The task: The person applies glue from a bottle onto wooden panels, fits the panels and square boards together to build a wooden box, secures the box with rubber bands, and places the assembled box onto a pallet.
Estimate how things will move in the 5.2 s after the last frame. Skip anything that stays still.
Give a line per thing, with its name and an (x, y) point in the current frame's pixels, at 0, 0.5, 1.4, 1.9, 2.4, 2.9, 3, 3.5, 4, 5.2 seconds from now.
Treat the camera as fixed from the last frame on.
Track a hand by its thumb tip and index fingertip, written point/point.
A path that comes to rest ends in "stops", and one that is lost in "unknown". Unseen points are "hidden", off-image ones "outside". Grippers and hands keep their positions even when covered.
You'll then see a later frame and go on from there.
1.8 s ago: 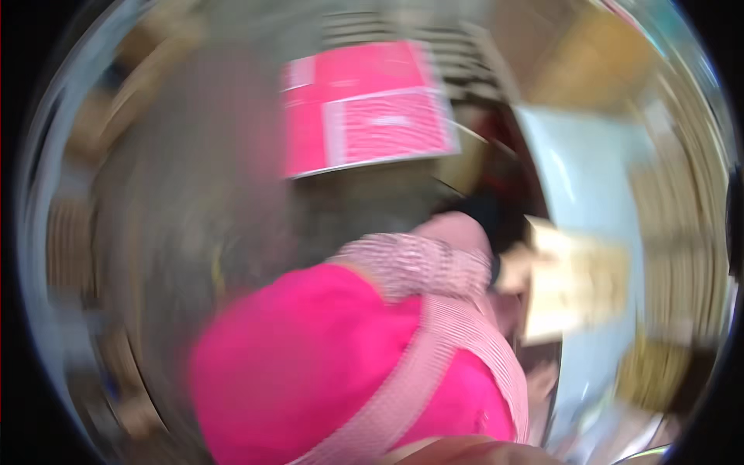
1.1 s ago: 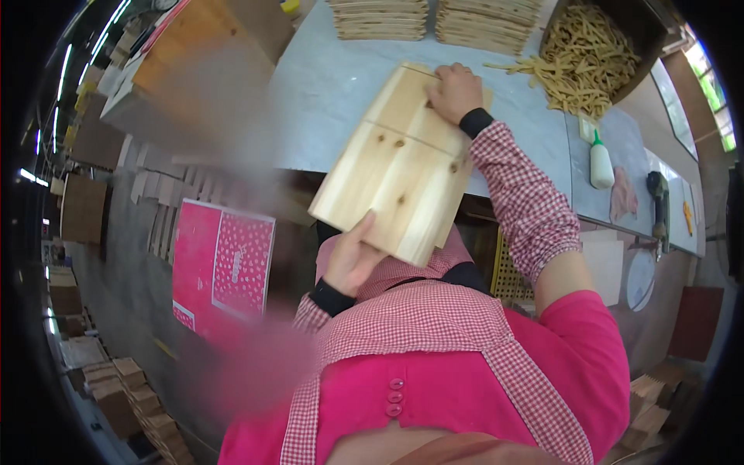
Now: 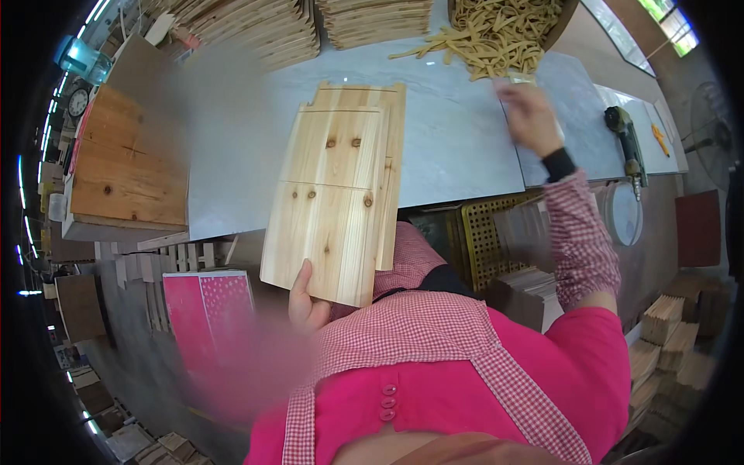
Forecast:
grooved wooden panel with brown streak: (391, 180) (397, 181) (387, 185) (376, 184) (379, 183) (375, 190) (375, 191) (371, 198) (367, 232) (337, 188)
white glue bottle with green nozzle: (547, 125) (547, 125) (554, 107) (375, 77) (371, 72) (416, 82) (383, 90) (355, 97) (366, 144) (453, 133)
pink cloth rag: (511, 99) (425, 103) (585, 137) stops
right hand: (516, 108)/(507, 95) (426, 105)/(411, 88) (545, 108)/(566, 106) (369, 75)/(393, 60) (370, 77)/(378, 53) (414, 85)/(428, 64) (386, 87)/(401, 67) (357, 100)/(365, 74) (367, 150)/(379, 121) (465, 131)/(474, 120)

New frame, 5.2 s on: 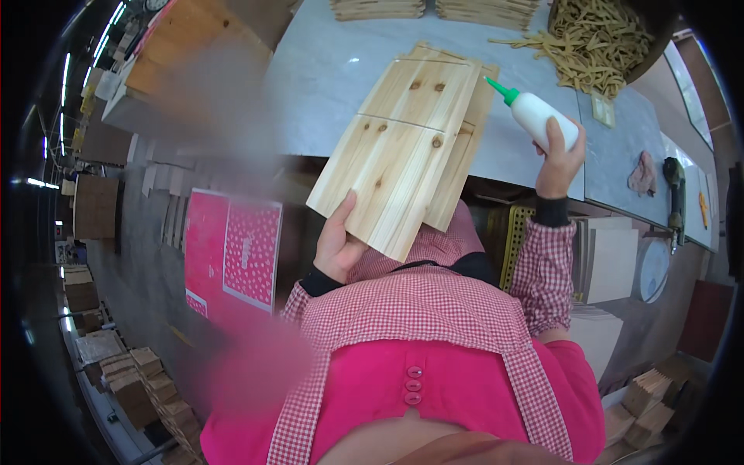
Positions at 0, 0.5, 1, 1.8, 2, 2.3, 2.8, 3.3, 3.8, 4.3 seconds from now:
grooved wooden panel with small dark knots: (393, 149) (394, 147) (381, 128) (339, 97) outside hidden hidden hidden hidden hidden
grooved wooden panel with brown streak: (458, 163) (458, 163) (458, 163) (458, 163) (458, 163) (458, 163) (458, 163) (416, 134) stops
white glue bottle with green nozzle: (541, 120) (530, 92) (494, 155) (492, 180) (526, 158) (538, 161) (545, 138) (466, 51) (438, 85) (468, 104)
left hand: (352, 195)/(365, 187) (351, 194)/(366, 188) (345, 166)/(358, 157) (307, 157)/(319, 141) (272, 92)/(298, 70) unknown
right hand: (551, 121)/(559, 117) (536, 86)/(547, 87) (500, 152)/(513, 136) (511, 191)/(520, 162) (547, 171)/(545, 150) (559, 167)/(556, 153) (558, 148)/(567, 138) (465, 47)/(486, 36) (437, 85)/(453, 68) (471, 106)/(481, 82)

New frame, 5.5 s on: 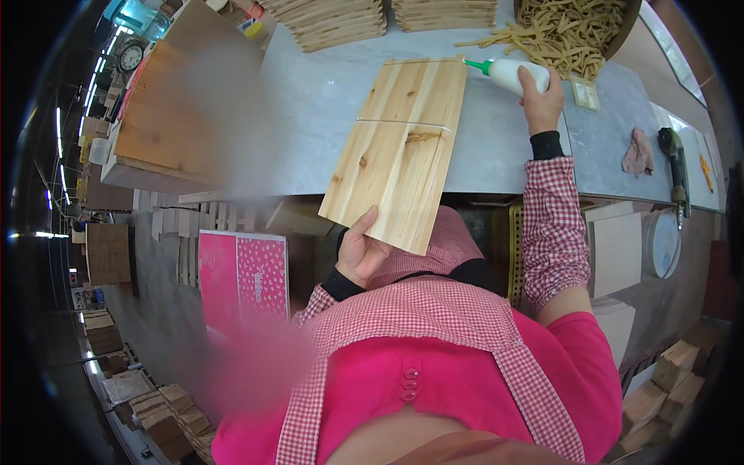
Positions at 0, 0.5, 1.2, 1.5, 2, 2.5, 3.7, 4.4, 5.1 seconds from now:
grooved wooden panel with brown streak: (398, 149) (384, 136) (334, 127) (224, 39) (243, 65) (275, 156) stops
grooved wooden panel with striped grain: hidden hidden hidden outside outside outside outside outside (144, 54)
white glue bottle with green nozzle: (516, 77) (495, 163) (490, 181) (510, 160) (537, 162) (524, 135) (512, 131) (517, 129) (551, 134)
left hand: (373, 211)/(386, 196) (365, 186)/(377, 170) (324, 198)/(331, 176) (209, 137)/(223, 109) (214, 129)/(227, 99) (262, 206)/(278, 205) outside outside (160, 140)/(154, 125)
right hand: (523, 68)/(535, 68) (504, 159)/(514, 144) (504, 184)/(509, 161) (536, 163)/(531, 149) (560, 165)/(549, 151) (550, 137)/(539, 126) (537, 128)/(526, 122) (540, 126)/(531, 120) (583, 143)/(565, 124)

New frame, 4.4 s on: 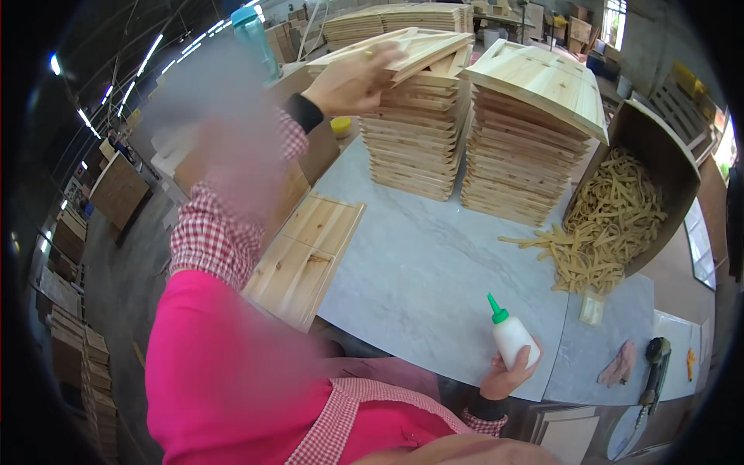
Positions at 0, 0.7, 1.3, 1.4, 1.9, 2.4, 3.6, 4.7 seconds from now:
grooved wooden panel with striped grain: (393, 49) (244, 191) (403, 360) (406, 355) (398, 351) (396, 347) (397, 349) (396, 356)
grooved wooden panel with two large knots: (424, 62) hidden hidden hidden (454, 263) (466, 258) (473, 266) (489, 311)
white glue bottle with green nozzle: (514, 341) (535, 362) (527, 323) (522, 293) (493, 265) (518, 271) (526, 297) (504, 374)
left hand: (385, 84)/(410, 62) (223, 215)/(222, 188) (366, 364)/(376, 354) (369, 371)/(375, 367) (363, 383)/(371, 378) (372, 365)/(380, 356) (367, 375)/(375, 367) (373, 380)/(386, 369)
right hand: (533, 346)/(530, 334) (556, 377)/(553, 353) (547, 336)/(548, 320) (541, 300)/(543, 287) (507, 262)/(512, 251) (533, 273)/(535, 263) (525, 296)/(542, 279) (508, 375)/(524, 362)

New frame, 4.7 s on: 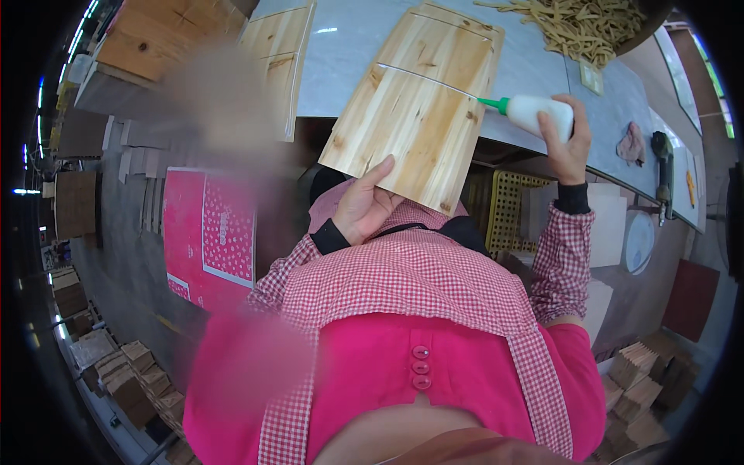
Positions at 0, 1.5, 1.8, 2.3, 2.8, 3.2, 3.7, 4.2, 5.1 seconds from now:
grooved wooden panel with striped grain: (412, 105) (412, 78) (405, 69) outside hidden hidden hidden hidden hidden
grooved wooden panel with two large knots: (493, 58) (427, 85) (427, 85) (427, 85) (427, 85) (427, 85) (427, 84) (422, 86) (428, 86)
white glue bottle with green nozzle: (537, 116) (527, 159) (521, 151) (535, 124) (538, 99) (474, 14) (524, 36) (473, 55) (542, 114)
left hand: (390, 161)/(398, 150) (371, 113)/(382, 100) (366, 108)/(375, 95) (208, 8)/outside outside (358, 158)/(377, 162) (390, 140)/(407, 140) (400, 131)/(414, 128) (401, 134)/(411, 127)
right hand: (542, 116)/(554, 100) (547, 148)/(553, 132) (540, 148)/(547, 131) (572, 125)/(564, 112) (562, 94)/(560, 87) (479, 3)/(495, 1) (528, 27)/(540, 18) (479, 44)/(493, 37) (553, 108)/(557, 104)

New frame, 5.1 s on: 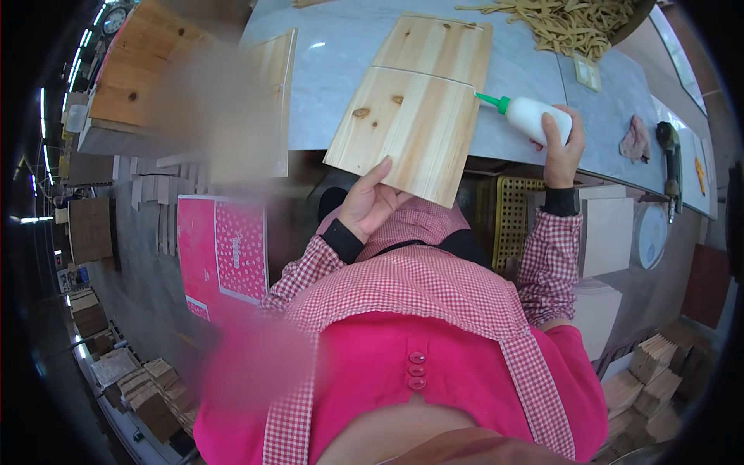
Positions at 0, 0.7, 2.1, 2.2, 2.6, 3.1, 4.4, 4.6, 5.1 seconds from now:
grooved wooden panel with two large knots: (413, 107) hidden (416, 77) (420, 78) (416, 78) (383, 83) (279, 103) (297, 82) (357, 52)
white glue bottle with green nozzle: (537, 120) (543, 48) (612, 110) (605, 108) stops
right hand: (545, 116)/(550, 109) (550, 40)/(557, 45) (608, 111)/(619, 125) (598, 108)/(613, 118) (632, 130)/(634, 133) unknown

